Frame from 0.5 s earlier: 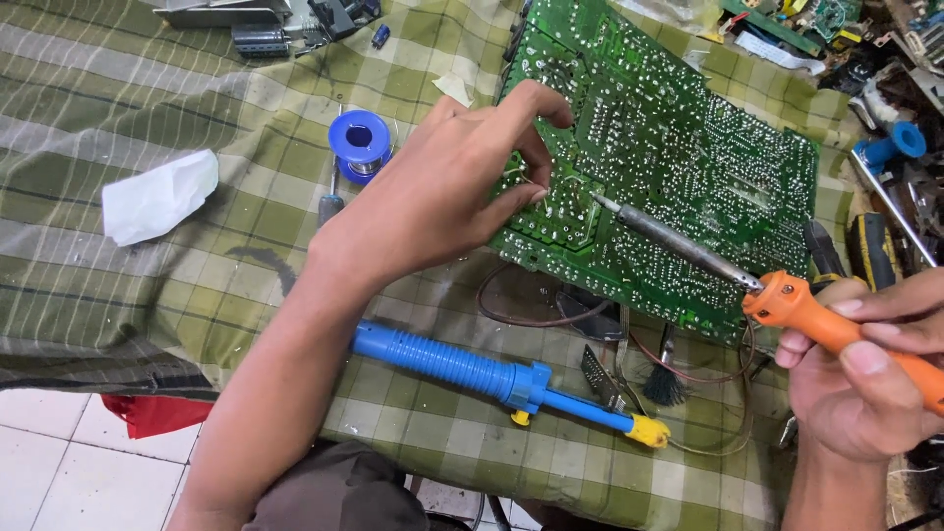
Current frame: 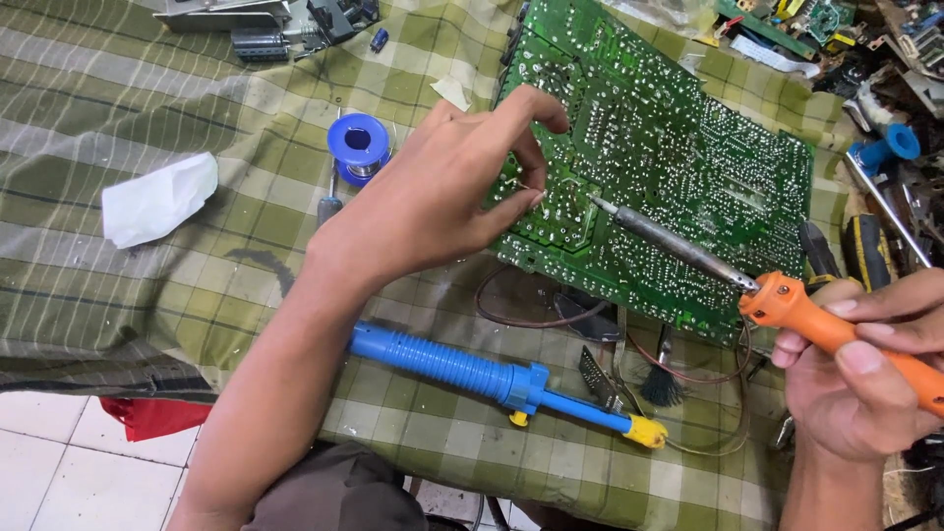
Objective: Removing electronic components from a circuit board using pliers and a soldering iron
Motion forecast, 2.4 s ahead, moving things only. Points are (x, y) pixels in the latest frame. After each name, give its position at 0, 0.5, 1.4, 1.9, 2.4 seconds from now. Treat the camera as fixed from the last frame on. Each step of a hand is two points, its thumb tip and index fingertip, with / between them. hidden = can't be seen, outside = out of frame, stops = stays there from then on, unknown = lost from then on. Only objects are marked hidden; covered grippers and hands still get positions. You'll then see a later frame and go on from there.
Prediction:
orange-handled soldering iron: (771, 298) (778, 296) (846, 267) outside outside
left hand: (527, 196)/(558, 140) (581, 225)/(559, 128) (579, 195)/(581, 187) (589, 204)/(596, 185) (583, 209)/(598, 184)
right hand: (849, 352)/(820, 324) (860, 349)/(854, 336) (928, 325)/(930, 316) outside outside

